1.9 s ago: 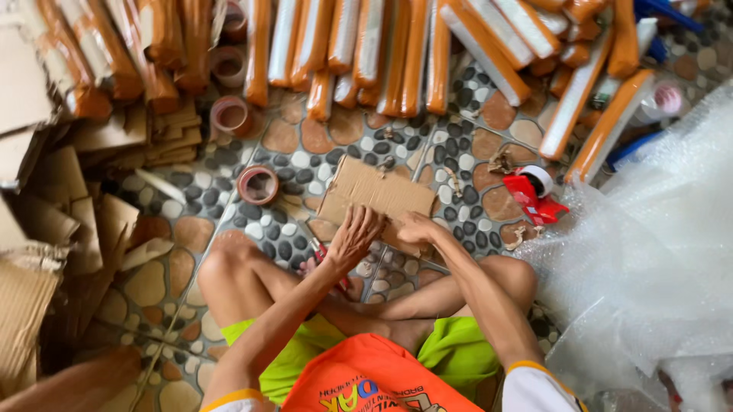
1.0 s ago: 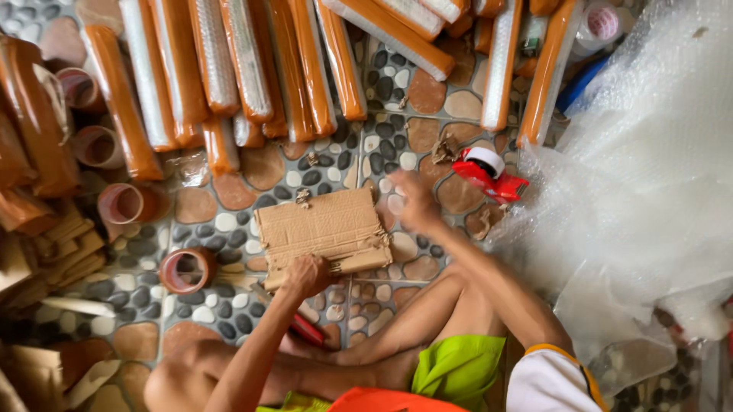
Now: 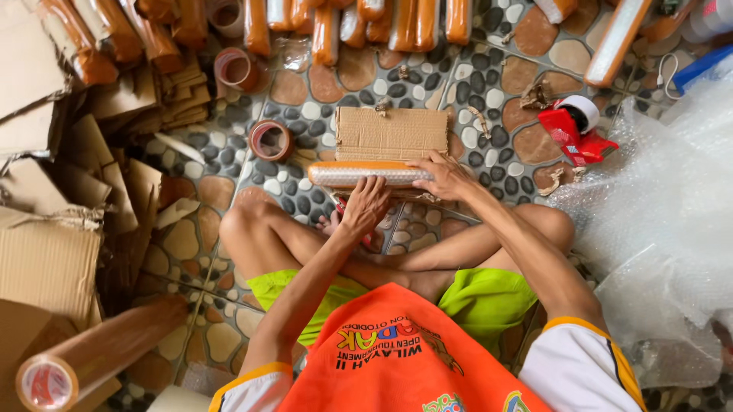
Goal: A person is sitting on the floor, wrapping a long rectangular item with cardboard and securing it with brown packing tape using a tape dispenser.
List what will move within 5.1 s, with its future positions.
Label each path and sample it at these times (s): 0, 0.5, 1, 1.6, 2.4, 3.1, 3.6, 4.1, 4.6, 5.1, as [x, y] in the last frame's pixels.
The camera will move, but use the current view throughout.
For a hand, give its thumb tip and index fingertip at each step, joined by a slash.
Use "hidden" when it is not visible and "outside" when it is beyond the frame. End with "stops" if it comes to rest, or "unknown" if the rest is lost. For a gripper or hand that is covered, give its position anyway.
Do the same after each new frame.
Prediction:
cardboard sheet with black print: [391, 143] [384, 150] [382, 142] [383, 171] [374, 170] [384, 153] [379, 156] stops
long bubble-wrapped item with orange tape: [369, 174] [318, 166] [314, 155] [318, 174] [316, 171] [321, 173] [319, 181] stops
brown packing tape roll: [270, 140] [270, 140] [270, 140] [270, 140] [270, 140] [333, 124] [429, 184] [394, 188] stops
left hand: [396, 202]/[392, 196] [398, 168]/[386, 165] [393, 150]/[378, 152] [386, 205]/[378, 171] [393, 188]/[381, 151] [352, 158]/[344, 145] [402, 194]/[367, 149] [387, 191]/[370, 147] [387, 191]/[370, 146] [376, 178]/[368, 147]
right hand: [408, 188]/[401, 166] [402, 178]/[413, 176] [400, 172]/[395, 156] [379, 198]/[391, 162] [370, 170]/[389, 159] [344, 123]/[353, 130] [433, 202]/[459, 182] [389, 204]/[417, 173] [401, 191]/[392, 174] [393, 202]/[394, 178]

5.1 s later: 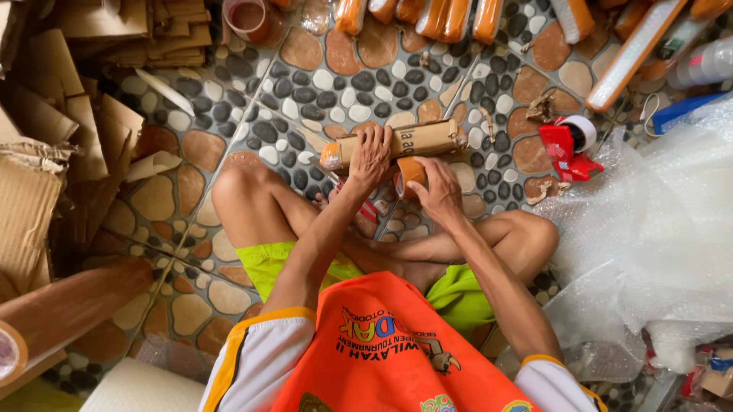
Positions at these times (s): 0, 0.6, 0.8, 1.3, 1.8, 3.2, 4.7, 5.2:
right hand: [408, 190]/[413, 167] [410, 188]/[427, 169] [424, 183]/[425, 167] [405, 199]/[407, 191] [410, 187]/[424, 177] [418, 200]/[421, 184] [392, 132]/[395, 117] [403, 166]/[421, 169]

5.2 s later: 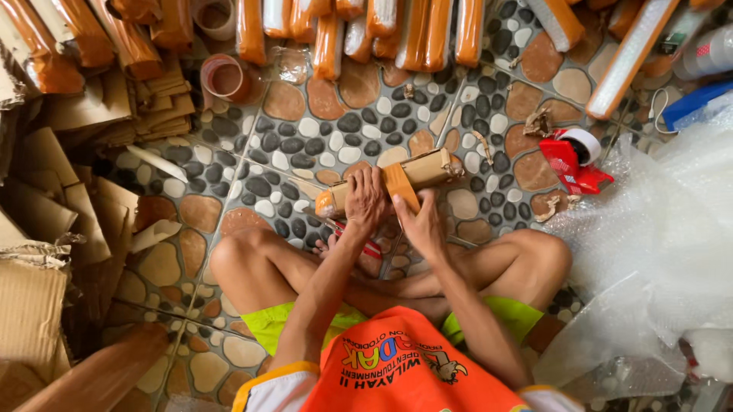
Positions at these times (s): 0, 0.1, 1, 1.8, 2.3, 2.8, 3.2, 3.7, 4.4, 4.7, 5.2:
cardboard sheet with black print: [393, 181] [391, 181] [408, 221] [392, 194] [378, 190] [380, 178] [311, 185] [298, 167] [370, 173] [340, 173] [307, 166]
long bubble-wrapped item with orange tape: [325, 204] [323, 202] [350, 298] [309, 189] [302, 184] hidden hidden hidden hidden hidden hidden
brown packing tape roll: [405, 204] [405, 202] [443, 262] [476, 211] [467, 200] [449, 215] [394, 235] [378, 223] [390, 223] [328, 214] [379, 215]
left hand: [394, 199]/[377, 173] [390, 204]/[375, 174] [405, 222]/[405, 205] [389, 200]/[377, 183] [441, 212]/[453, 181] [383, 166]/[400, 126] [228, 156]/[228, 125] [328, 236]/[357, 199] [381, 178]/[371, 127] [318, 133]/[310, 119] [228, 122]/[231, 123]
right hand: [397, 205]/[418, 202] [397, 200]/[407, 211] [420, 241]/[431, 253] [439, 212]/[458, 216] [439, 204]/[448, 205] [420, 206]/[430, 221] [371, 232]/[395, 247] [361, 219]/[384, 227] [385, 169]/[401, 192] [317, 181]/[341, 190] [373, 211]/[399, 223]

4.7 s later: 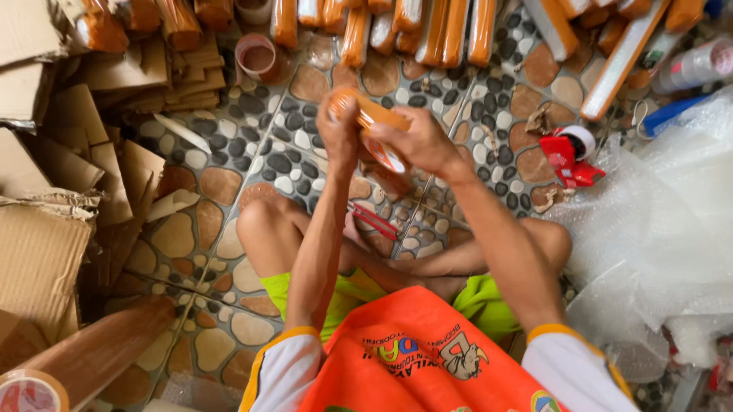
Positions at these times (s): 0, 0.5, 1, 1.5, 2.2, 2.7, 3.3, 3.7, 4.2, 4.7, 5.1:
cardboard sheet with black print: [369, 143] [330, 143] [443, 108] [452, 171] [449, 176] [441, 178] [441, 178] [441, 178] [436, 176] [424, 165] outside
brown packing tape roll: [387, 149] [403, 185] [383, 219] [376, 182] [343, 190] [345, 189] [338, 191] [341, 189] [310, 163] [305, 147] [299, 141]
red box cutter: [374, 221] [374, 221] [374, 221] [374, 221] [374, 221] [418, 235] [407, 188] [380, 199] [389, 239] stops
left hand: [357, 99]/[348, 88] [267, 90]/[263, 97] [458, 126]/[438, 113] [382, 174]/[378, 173] [386, 185]/[355, 173] [365, 157]/[354, 171] [359, 165]/[353, 176] [356, 169]/[350, 176] [316, 157]/[313, 153] [315, 142]/[312, 138] [317, 135]/[315, 132]
right hand: [358, 138]/[378, 150] [391, 189]/[413, 203] [445, 158]/[460, 133] [449, 159]/[472, 190] [444, 174]/[462, 162] [423, 250]/[420, 246] [418, 214]/[421, 201] [378, 214]/[372, 195] [380, 204]/[362, 193] [381, 174]/[365, 125] outside

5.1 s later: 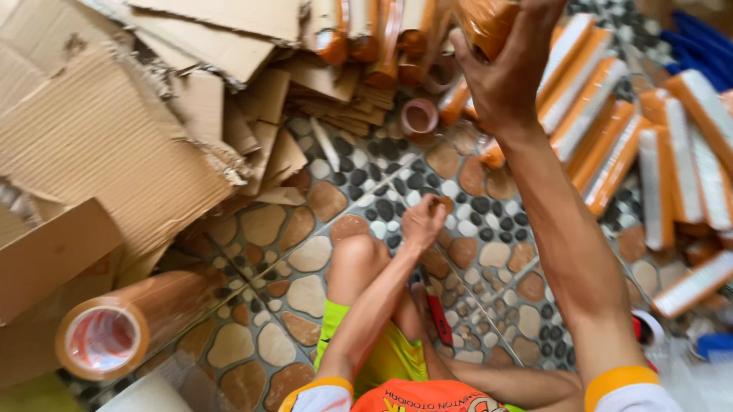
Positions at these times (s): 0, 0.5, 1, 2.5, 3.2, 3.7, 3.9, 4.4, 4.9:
cardboard sheet with black print: [487, 23] outside stops
brown packing tape roll: [436, 207] [443, 208] [427, 230] [389, 203] stops
plain cardboard sheet: [114, 160] [114, 160] [336, 137] [461, 247] [471, 233] [476, 240] [473, 238] [471, 238] [438, 243]
torn cardboard strip: hidden hidden hidden [525, 294] [576, 325] stops
left hand: [447, 207]/[442, 202] [455, 206]/[450, 198] [453, 230]/[451, 223] [466, 318]/[502, 303] [487, 316]/[484, 301] [472, 299]/[510, 272] [487, 298]/[492, 288] [481, 306]/[488, 288] [469, 312]/[479, 286]
right hand: [459, 31]/outside [217, 175]/[248, 159] [430, 209]/[436, 194] [562, 299]/[551, 299] [544, 348]/[564, 333] [533, 302]/[537, 293] [519, 301]/[537, 302] [509, 309]/[519, 307] [663, 277]/[659, 266]

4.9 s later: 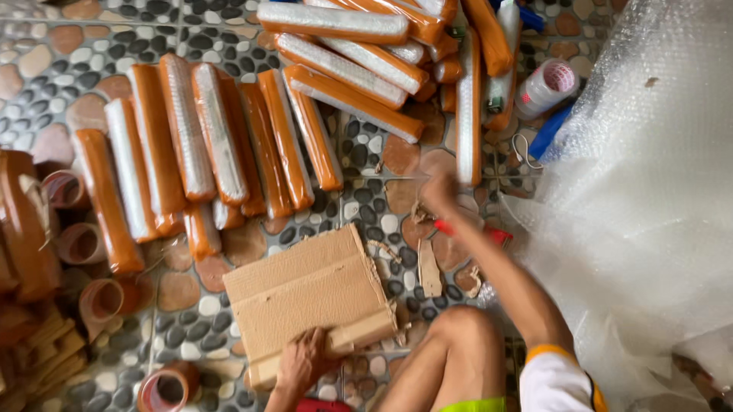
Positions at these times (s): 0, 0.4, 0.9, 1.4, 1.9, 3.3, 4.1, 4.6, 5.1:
brown packing tape roll: [168, 389] [168, 389] [168, 389] [168, 389] [168, 389] [168, 389] [168, 389] [225, 367] [342, 340]
plain cardboard sheet: [309, 303] [310, 310] [312, 309] [302, 321] [302, 320] [306, 320] [307, 315] [302, 326] [286, 330]
long white bubble-wrapped item: [502, 69] [497, 74] [375, 234] [334, 328] hidden hidden hidden hidden hidden
left hand: [347, 365]/[332, 338] [350, 373]/[327, 355] [352, 376]/[331, 351] [342, 373]/[331, 369] [329, 347]/[320, 345] [323, 345]/[299, 314] [314, 327]/[303, 316] [257, 369]/[248, 348] [298, 348]/[280, 330]
right hand: [428, 178]/[415, 174] [484, 109]/[507, 103] [448, 292]/[444, 270] [378, 344]/[368, 331] [352, 364]/[332, 336] [316, 340]/[325, 300] [281, 312]/[282, 306] [233, 382]/[245, 359] [330, 377]/[360, 356]

